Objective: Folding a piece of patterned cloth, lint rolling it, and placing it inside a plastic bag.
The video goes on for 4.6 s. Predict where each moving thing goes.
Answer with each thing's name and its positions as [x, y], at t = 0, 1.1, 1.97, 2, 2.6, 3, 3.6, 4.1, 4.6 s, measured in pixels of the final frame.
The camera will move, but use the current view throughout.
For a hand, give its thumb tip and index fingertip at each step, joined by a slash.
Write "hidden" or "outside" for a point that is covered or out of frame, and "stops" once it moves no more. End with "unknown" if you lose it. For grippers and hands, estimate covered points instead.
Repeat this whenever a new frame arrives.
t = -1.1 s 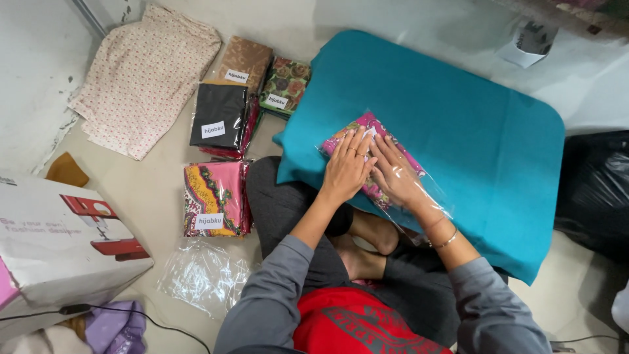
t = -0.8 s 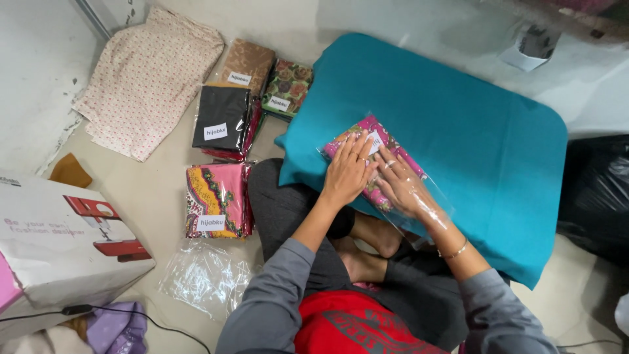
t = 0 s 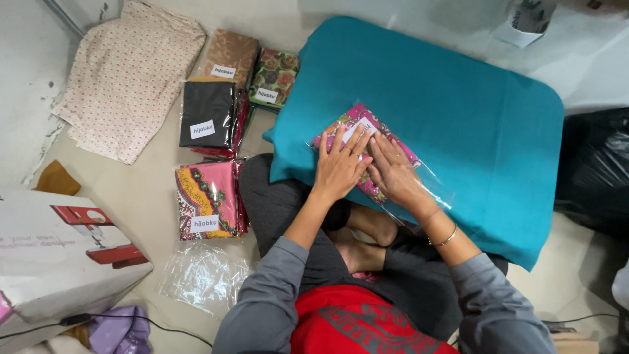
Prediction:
pink patterned cloth in clear plastic bag: [366, 153] [370, 155] [444, 122] [444, 123] [440, 122] [423, 147] [415, 153] stops
left hand: [369, 161]/[369, 132] [406, 178]/[428, 147] [449, 95]/[439, 85] [448, 96]/[439, 84] [432, 56]/[433, 58] [383, 178]/[384, 174] [374, 178]/[376, 177] [382, 164]/[376, 167] [379, 162]/[371, 163]
right hand: [370, 167]/[372, 141] [442, 222]/[433, 204] [513, 110]/[513, 109] [511, 112]/[512, 112] [522, 98]/[523, 102] [459, 198]/[461, 192] [438, 201]/[433, 200] [436, 189]/[458, 168] [395, 153]/[405, 123]

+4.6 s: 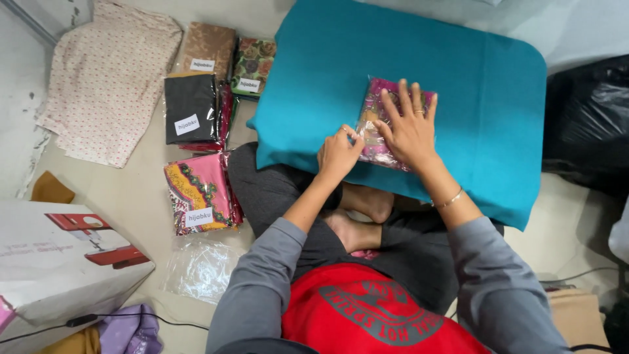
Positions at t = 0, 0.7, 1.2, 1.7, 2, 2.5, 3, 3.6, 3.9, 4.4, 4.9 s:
pink patterned cloth in clear plastic bag: [395, 125] [393, 123] [393, 125] [399, 129] [397, 132] [394, 121] [400, 131] [207, 195] [194, 192] [209, 186] [201, 199]
left hand: [362, 137]/[355, 140] [360, 135]/[355, 138] [360, 136]/[354, 137] [378, 174]/[386, 137] [375, 168]/[383, 141] [375, 149]/[377, 130] [362, 122]/[357, 105] [179, 187]/[175, 179] [155, 182]/[154, 185] [202, 164]/[178, 161] [204, 176]/[174, 174]
right hand: [375, 126]/[382, 95] [372, 124]/[382, 94] [372, 125]/[382, 95] [381, 128]/[385, 98] [404, 140]/[411, 107] [420, 159]/[421, 141] [431, 138]/[441, 121] [377, 193]/[364, 187] [367, 210]/[358, 205] [355, 242]/[352, 239] [357, 236]/[352, 230]

